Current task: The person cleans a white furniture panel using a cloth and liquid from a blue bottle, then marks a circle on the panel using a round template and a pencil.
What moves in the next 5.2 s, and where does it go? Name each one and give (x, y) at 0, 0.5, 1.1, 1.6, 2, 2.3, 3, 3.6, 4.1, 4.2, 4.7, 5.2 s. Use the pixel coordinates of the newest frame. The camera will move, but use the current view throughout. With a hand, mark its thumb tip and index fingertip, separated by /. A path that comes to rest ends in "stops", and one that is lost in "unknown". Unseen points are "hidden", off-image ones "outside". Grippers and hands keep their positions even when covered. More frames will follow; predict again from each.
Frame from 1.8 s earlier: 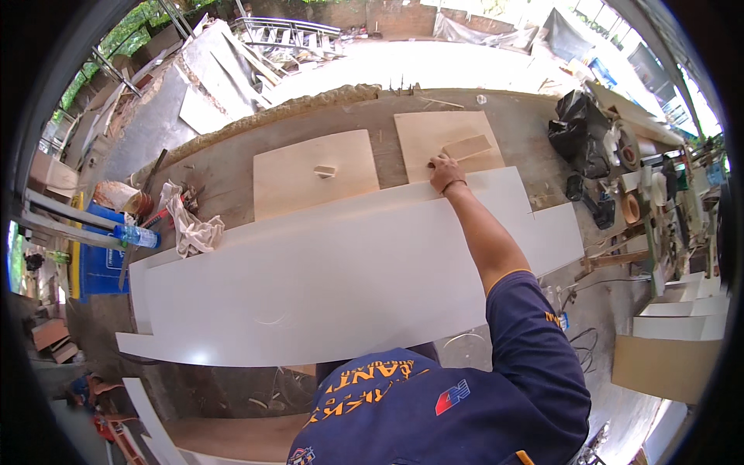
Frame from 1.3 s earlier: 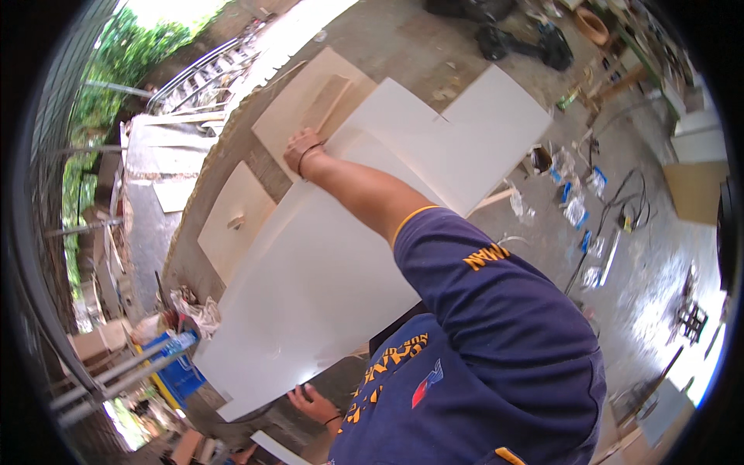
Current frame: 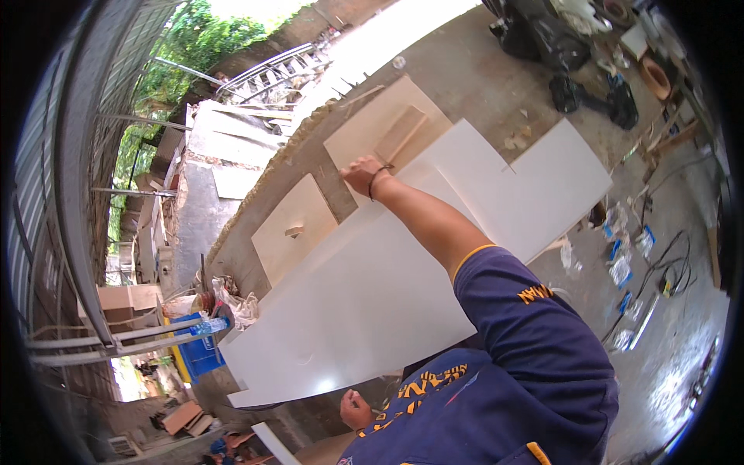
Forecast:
long white furniture panel: (349, 291) (370, 276) (370, 271) (357, 269) (359, 268) (359, 266) (364, 262) stops
thin metal scraper blade: hidden (448, 200) (516, 349) hidden hidden hidden (460, 316) (513, 290) (555, 265) (542, 273) (470, 310) (460, 314)
left hand: (356, 392)/(353, 391) (420, 345)/(407, 313) (487, 277)/(491, 250) (465, 236)/(469, 215) (461, 235)/(466, 214) (458, 234)/(463, 213) stops
right hand: (351, 175)/(352, 178) (457, 198)/(452, 185) (502, 366)/(507, 358) (461, 345)/(465, 346) (478, 324)/(481, 324) (490, 317)/(491, 310) (469, 326)/(468, 320) (541, 287)/(544, 281) (539, 281)/(543, 274) (502, 307)/(503, 296) (474, 319)/(475, 316) (470, 322)/(473, 314)

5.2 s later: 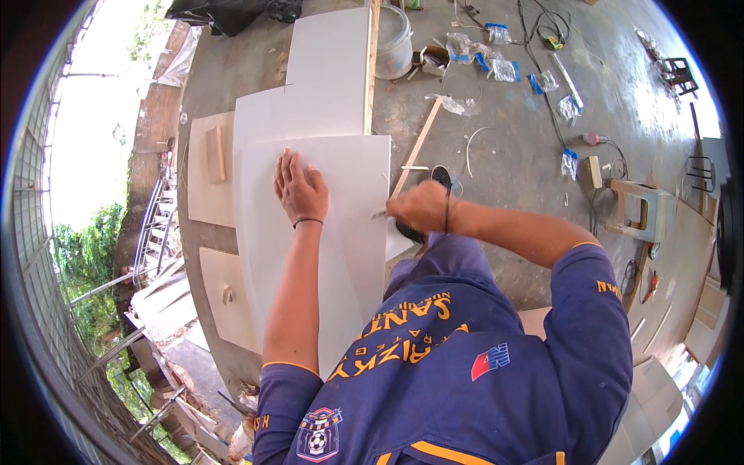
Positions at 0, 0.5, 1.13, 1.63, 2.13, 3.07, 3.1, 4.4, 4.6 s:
long white furniture panel: (308, 270) (308, 266) (302, 264) (306, 268) (305, 266) (305, 261) (305, 262) (302, 263) (294, 246)
thin metal scraper blade: (382, 214) (392, 144) (395, 183) (396, 171) (416, 101) (405, 125) (412, 111) (438, 120) (424, 136)
right hand: (397, 210)/(393, 202) (410, 150)/(407, 146) (410, 174)/(401, 169) (411, 166)/(405, 161) (421, 118)/(423, 117) (414, 137)/(415, 130) (416, 126)/(417, 121) (451, 128)/(446, 124) (435, 138)/(424, 131)

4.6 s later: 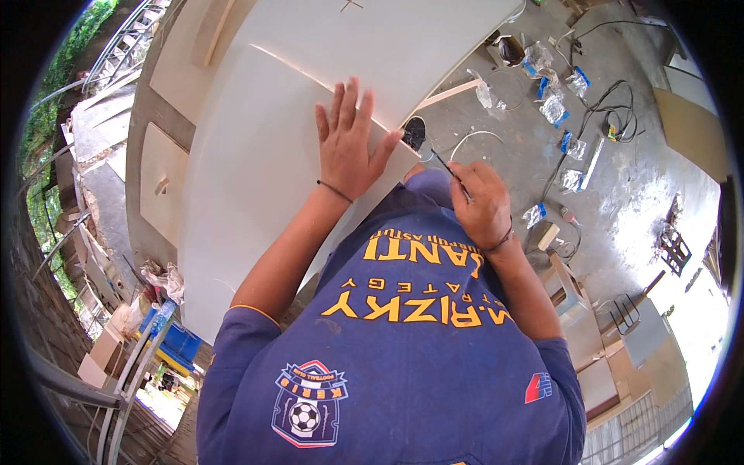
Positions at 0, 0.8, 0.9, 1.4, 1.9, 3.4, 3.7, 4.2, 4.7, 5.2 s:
long white furniture panel: (253, 200) (249, 185) (249, 182) (253, 179) (256, 177) hidden (267, 169) (271, 174) (267, 180) (254, 197)
thin metal scraper blade: (449, 171) (431, 166) (430, 167) (424, 168) (420, 162) (419, 167) (416, 165) (411, 172) (449, 159) (490, 173)
left hand: (397, 137)/(371, 95) (421, 148)/(387, 100) (424, 152)/(387, 100) (419, 152)/(387, 102) (411, 148)/(388, 102) unknown
right hand: (456, 182)/(452, 168) (446, 191)/(438, 175) (444, 191)/(436, 175) (441, 193)/(432, 173) (436, 184)/(426, 165) (435, 195)/(428, 177) (435, 192)/(427, 175) (426, 190)/(420, 175) (456, 172)/(456, 160) (491, 170)/(488, 154)

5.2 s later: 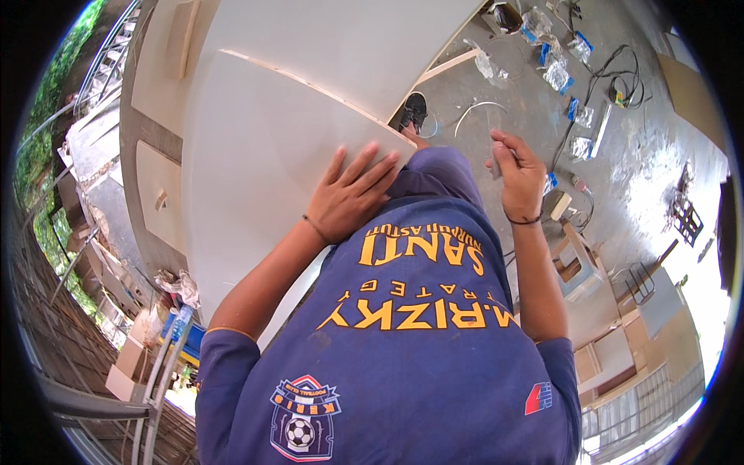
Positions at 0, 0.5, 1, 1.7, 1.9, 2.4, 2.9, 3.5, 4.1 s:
long white furniture panel: (250, 203) (255, 212) (258, 219) (259, 224) (259, 221) (255, 230) (259, 232) (265, 213) (266, 214)
thin metal scraper blade: (495, 153) (488, 148) (442, 160) (382, 178) (478, 81) (499, 90) (482, 165) hidden hidden
left hand: (381, 198)/(392, 173) (403, 169)/(421, 138) (337, 244)/(330, 220) (318, 249)/(307, 227) (316, 246)/(306, 223) (332, 238)/(320, 214) (360, 203)/(362, 176) (250, 254)/(233, 249) (250, 253)/(232, 249)
right hand: (497, 151)/(492, 133) (493, 159)/(486, 134) (390, 209)/(384, 205) (394, 183)/(387, 178) (454, 102)/(456, 100) (490, 106)/(491, 103) (485, 165)/(485, 149) (386, 170)/(369, 161) (351, 218)/(333, 214)

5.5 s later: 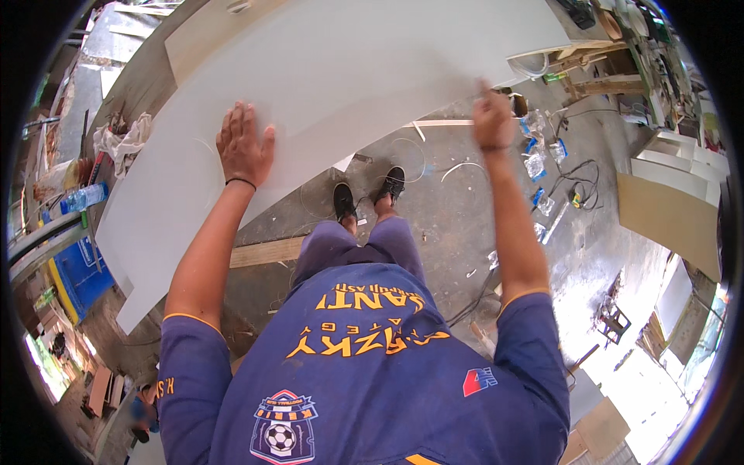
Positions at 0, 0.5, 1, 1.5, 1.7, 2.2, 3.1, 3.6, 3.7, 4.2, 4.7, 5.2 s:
long white furniture panel: (285, 105) (285, 108) (287, 107) (291, 109) (292, 106) (279, 107) (295, 97) (311, 84) (302, 84) (303, 90) (289, 99) (274, 113)
thin metal scraper blade: (481, 84) hidden hidden hidden hidden (464, 91) (468, 197) (507, 74) (482, 84) (503, 77) (509, 77) hidden
left hand: (267, 128)/(248, 106) (267, 129)/(249, 108) (270, 128)/(252, 107) (272, 128)/(253, 107) (278, 124)/(260, 102) (270, 124)/(264, 104) (439, 110)/(462, 90) (327, 166)/(314, 130) (305, 178)/(281, 141) (298, 189)/(293, 162) (251, 217)/(236, 201) (195, 260)/(199, 254)
right hand: (480, 103)/(479, 82) (390, 143)/(385, 136) (373, 158)/(358, 143) (393, 136)/(376, 123) (477, 106)/(468, 87) (452, 117)/(451, 95) (460, 196)/(466, 190) (505, 88)/(509, 73) (480, 99)/(486, 80) (492, 98)/(492, 77) (505, 94)/(507, 76) (399, 133)/(389, 110)

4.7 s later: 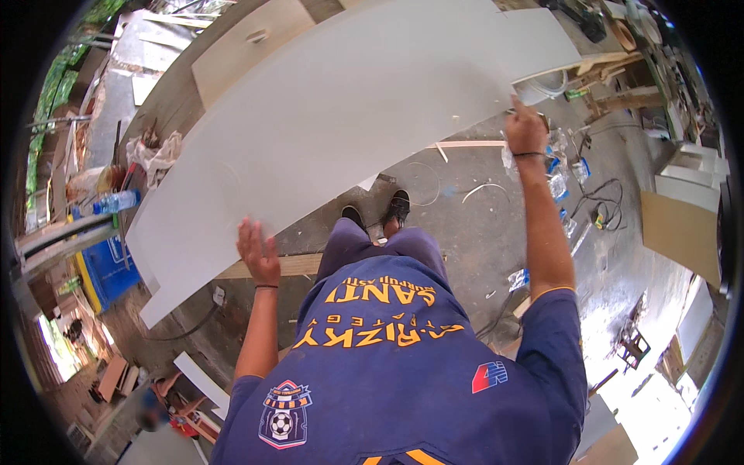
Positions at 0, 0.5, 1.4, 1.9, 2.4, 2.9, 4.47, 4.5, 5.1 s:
long white furniture panel: (305, 128) (293, 139) (286, 148) (276, 150) (271, 156) (267, 161) (285, 143) (283, 142) (276, 144)
thin metal scraper blade: (513, 98) hidden hidden (422, 137) (427, 127) hidden (408, 139) (411, 138) (461, 122)
left hand: (271, 237)/(257, 222) (219, 272)/(223, 266) (217, 272)/(227, 265) (219, 269)/(230, 268) (235, 268)/(237, 267) (251, 264)/(252, 246) (263, 256)/(234, 231) (263, 256)/(234, 230) (356, 197)/(361, 163)
right hand: (510, 115)/(511, 96) (404, 161)/(393, 139) (391, 168)/(386, 162) (425, 157)/(420, 134) (422, 150)/(419, 130) (394, 168)/(389, 150) (393, 164)/(384, 147) (385, 170)/(377, 152) (455, 140)/(460, 120)

